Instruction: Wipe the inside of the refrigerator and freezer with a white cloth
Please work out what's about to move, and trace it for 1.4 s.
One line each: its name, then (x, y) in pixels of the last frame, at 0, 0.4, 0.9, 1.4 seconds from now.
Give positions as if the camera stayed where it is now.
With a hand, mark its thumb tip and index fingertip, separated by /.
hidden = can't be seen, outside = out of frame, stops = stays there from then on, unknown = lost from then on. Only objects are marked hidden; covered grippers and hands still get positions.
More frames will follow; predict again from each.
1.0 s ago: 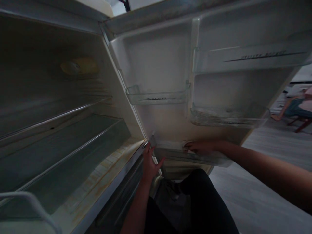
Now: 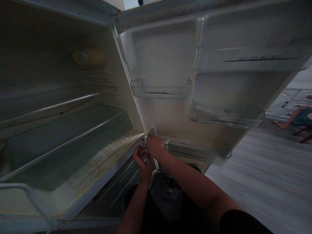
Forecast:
white cloth: (177, 146) (180, 151) (212, 147) (217, 166)
left hand: (148, 154)/(139, 148) (169, 149)/(168, 140) (173, 147)/(168, 146) (173, 148)/(167, 146)

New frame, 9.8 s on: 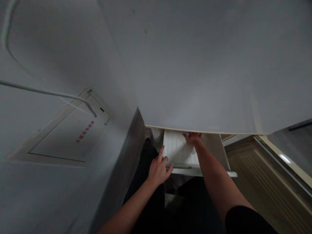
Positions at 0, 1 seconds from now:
white cloth: (190, 140) (193, 146)
right hand: (189, 135)/(192, 128) (193, 153)/(200, 138)

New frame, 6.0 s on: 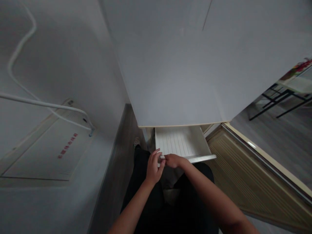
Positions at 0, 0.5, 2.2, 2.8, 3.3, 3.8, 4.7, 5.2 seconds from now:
white cloth: hidden (174, 159) (186, 149) (191, 150) (188, 138) (192, 140) (200, 143) (202, 142)
left hand: (162, 160)/(161, 153) (167, 162)/(164, 150) (165, 158)/(164, 154) (165, 158)/(165, 155) (165, 158)/(165, 155) (166, 158)/(165, 155) (166, 166)/(166, 162) (167, 166)/(166, 161)

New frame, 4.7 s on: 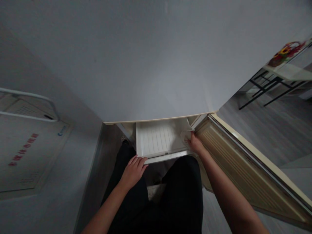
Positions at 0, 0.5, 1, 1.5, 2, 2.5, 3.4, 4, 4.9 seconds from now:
white cloth: (187, 136) (189, 136) (191, 135) (142, 163) (165, 162) (188, 161) (191, 156) (144, 172) (135, 144)
white freezer drawer: (163, 139) (164, 140) (162, 140) (163, 142) (162, 141) (162, 142) (163, 140) (159, 142) (146, 137)
left hand: (148, 165)/(148, 160) (148, 165)/(148, 159) (149, 165)/(149, 160) (141, 166)/(139, 155) (148, 167)/(148, 157) (149, 166)/(148, 157) (147, 166)/(148, 159) (139, 172)/(139, 159) (139, 142)/(143, 145)

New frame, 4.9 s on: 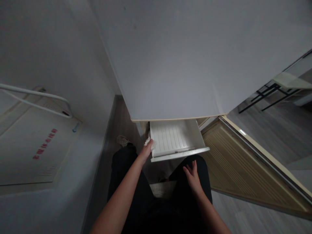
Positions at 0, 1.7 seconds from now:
white cloth: (149, 142) (163, 156)
left hand: (153, 140)/(155, 143) (153, 152)/(153, 157)
right hand: (185, 167)/(195, 161) (174, 154)/(174, 156)

